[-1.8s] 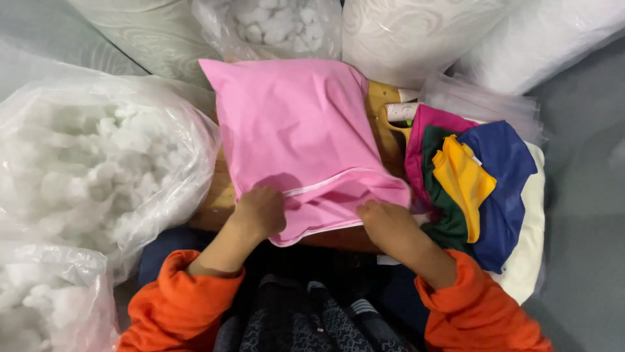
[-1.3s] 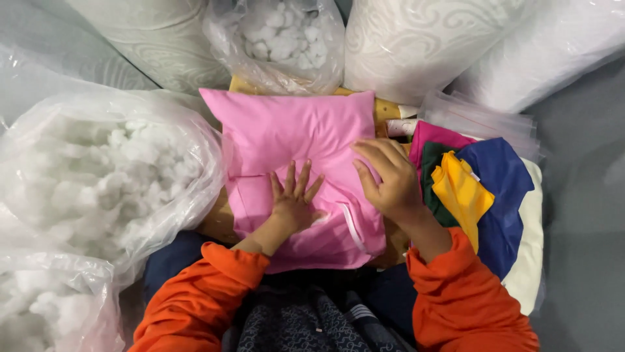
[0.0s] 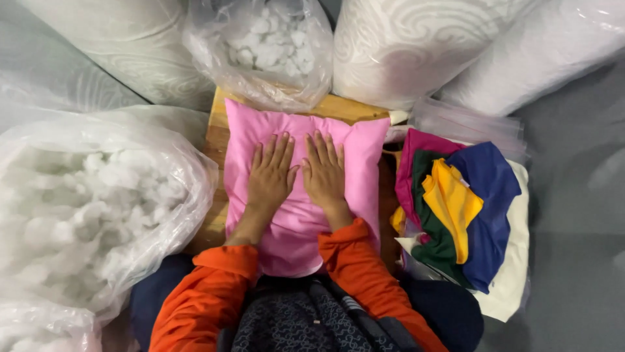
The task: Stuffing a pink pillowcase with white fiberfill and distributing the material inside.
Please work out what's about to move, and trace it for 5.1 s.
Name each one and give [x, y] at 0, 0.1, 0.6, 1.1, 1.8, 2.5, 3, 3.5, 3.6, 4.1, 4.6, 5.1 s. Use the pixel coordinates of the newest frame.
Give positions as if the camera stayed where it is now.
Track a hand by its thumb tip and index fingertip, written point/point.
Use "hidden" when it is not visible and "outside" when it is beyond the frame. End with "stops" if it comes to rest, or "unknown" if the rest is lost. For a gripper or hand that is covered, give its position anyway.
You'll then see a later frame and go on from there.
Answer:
pink pillowcase: [303, 188] [300, 185] [311, 196] [307, 186] [304, 186] [305, 188] [311, 195] [312, 193] [315, 194] [313, 190] stops
left hand: [296, 166]/[292, 139] [297, 164]/[292, 137] [303, 162]/[297, 129] [311, 168]/[310, 138] [307, 160]/[299, 133] [304, 153]/[294, 122] [292, 151]/[271, 140] [251, 124]/[256, 137] [253, 120]/[262, 134] [267, 124]/[229, 111] [305, 155]/[305, 124] [331, 184]/[336, 149]
right hand: [303, 158]/[306, 136] [304, 156]/[309, 135] [347, 146]/[359, 115] [315, 173]/[319, 145] [321, 161]/[323, 138] [330, 160]/[331, 138] [339, 159]/[357, 145] [361, 143]/[378, 136] [388, 130]/[391, 131] [388, 135]/[409, 128] [339, 151]/[348, 128] [321, 168]/[327, 142]

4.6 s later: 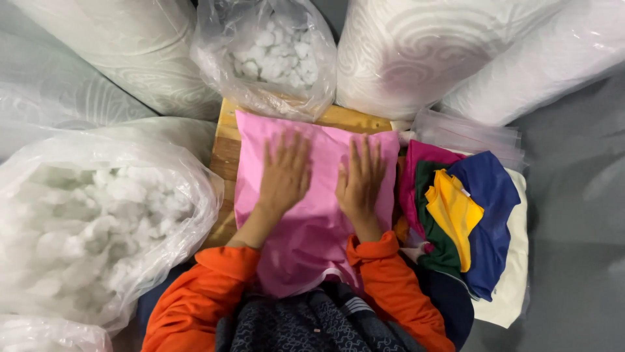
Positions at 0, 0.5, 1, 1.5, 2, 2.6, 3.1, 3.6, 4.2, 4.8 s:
pink pillowcase: [314, 196] [316, 199] [315, 200] [318, 196] [314, 192] [433, 148] [320, 185] [307, 205] [306, 200] [305, 199]
left hand: [309, 166]/[309, 135] [335, 194]/[340, 160] [337, 200]/[343, 171] [330, 197]/[331, 164] [280, 204]/[257, 145] [348, 251]/[362, 209] [332, 260]/[333, 255] [319, 197]/[319, 162] [327, 176]/[328, 144] [339, 197]/[344, 167]
right hand: [343, 162]/[351, 139] [325, 179]/[331, 153] [332, 198]/[332, 173] [339, 190]/[347, 158] [366, 237]/[384, 225] [514, 178]/[485, 163] [334, 179]/[327, 176] [326, 201]/[345, 163] [350, 169]/[360, 142] [328, 181]/[327, 157]

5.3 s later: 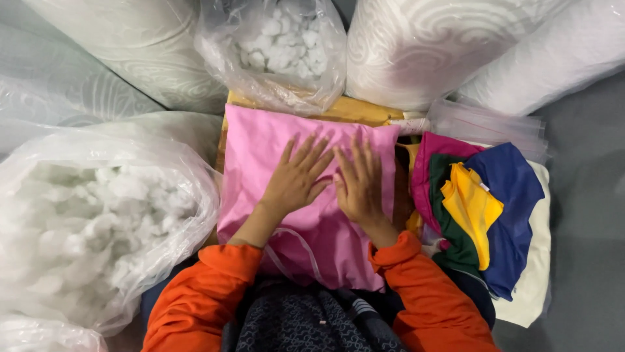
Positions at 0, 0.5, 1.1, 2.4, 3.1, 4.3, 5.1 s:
pink pillowcase: [308, 194] [310, 191] [310, 196] [326, 205] [330, 203] [322, 194] [324, 192]
left hand: [336, 180]/[339, 147] [334, 183]/[336, 152] [276, 143]/[255, 123] [305, 156]/[288, 141] [264, 127]/[281, 133] [297, 155]/[283, 131] [307, 244]/[305, 222]
right hand: [335, 170]/[334, 144] [327, 183]/[325, 151] [353, 162]/[359, 141] [349, 171]/[369, 146] [384, 138]/[391, 148] [344, 176]/[358, 148] [297, 278]/[310, 261]

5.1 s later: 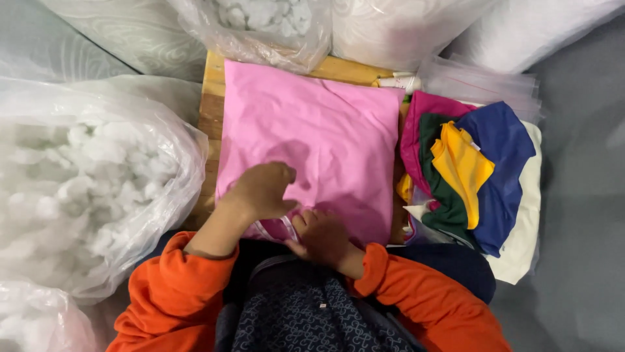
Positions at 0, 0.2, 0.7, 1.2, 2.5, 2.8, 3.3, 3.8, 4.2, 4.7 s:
pink pillowcase: [311, 154] [310, 156] [353, 128] [349, 133] [341, 144] [338, 123] [327, 118] [342, 123] [339, 127] [334, 117]
white fiberfill stuffing: hidden hidden hidden [327, 134] hidden hidden hidden [345, 116] [341, 127] [339, 114]
left hand: [296, 208]/[293, 187] [300, 231]/[305, 200] [226, 125]/[216, 77] [252, 103]/[259, 110] [249, 96]/[244, 64] [220, 89]/[212, 60] [258, 94]/[216, 54] [252, 95]/[261, 94] [247, 96]/[249, 74] [217, 83]/[209, 57]
right hand: [288, 243]/[299, 224] [314, 205]/[311, 204] [485, 119]/[488, 100] [428, 164]/[448, 124] [434, 157]/[433, 110] [454, 124]/[458, 97] [398, 121]/[417, 86] [439, 98]/[427, 97] [427, 125]/[433, 111] [438, 111]/[439, 88]

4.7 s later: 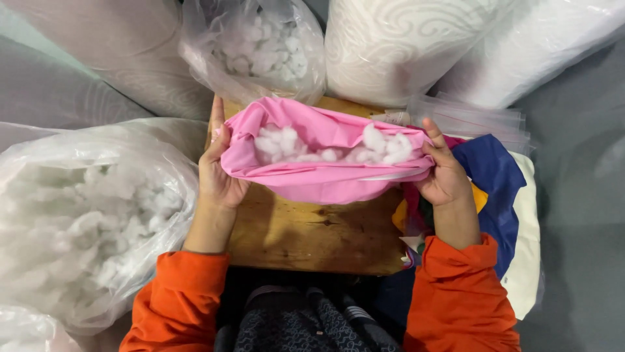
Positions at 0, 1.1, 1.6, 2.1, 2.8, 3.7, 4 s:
pink pillowcase: [327, 153] [329, 182] [322, 177] [314, 193] [307, 184] [301, 173] [320, 179]
white fiberfill stuffing: [332, 150] [337, 173] [329, 168] [343, 207] [339, 180] [307, 154] [327, 170]
left hand: [221, 125]/[214, 102] [280, 195]/[283, 126] [280, 188]/[290, 140] [325, 202]/[331, 180] [309, 188]/[317, 163] [312, 174]/[325, 162] [294, 189]/[301, 177]
right hand: [425, 145]/[425, 124] [332, 200]/[329, 197] [321, 193]/[309, 178] [376, 215]/[381, 175] [382, 151]/[393, 140] [331, 194]/[321, 186] [349, 209]/[346, 158]

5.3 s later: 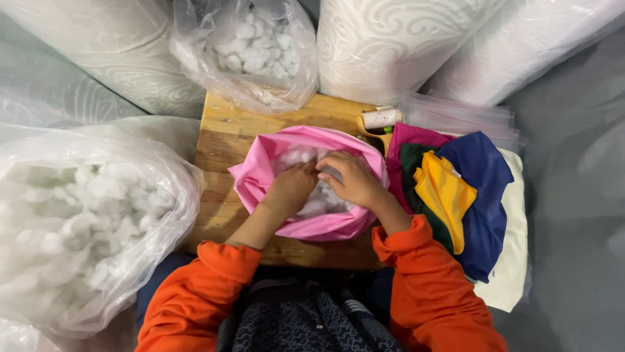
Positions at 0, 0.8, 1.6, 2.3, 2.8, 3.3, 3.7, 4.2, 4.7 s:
pink pillowcase: [311, 184] [306, 176] [320, 169] [310, 172] [316, 171] [323, 171] [317, 156] [325, 150] [316, 153]
white fiberfill stuffing: [314, 184] [313, 172] [311, 167] [329, 166] [330, 164] [331, 170] [322, 151] [323, 145] [316, 149]
left hand: [303, 186]/[313, 179] [291, 175]/[296, 167] [253, 148]/[267, 126] [306, 178]/[311, 161] [309, 188]/[317, 163] [273, 140]/[267, 125] [231, 121]/[232, 119] [248, 132]/[258, 116] [250, 171]/[262, 106]
right hand: [321, 177]/[317, 168] [329, 197]/[321, 179] [350, 216]/[332, 141] [361, 198]/[345, 142] [347, 195]/[343, 124] [386, 160]/[393, 164] [413, 137]/[406, 147] [414, 128]/[423, 136] [346, 186]/[343, 111]

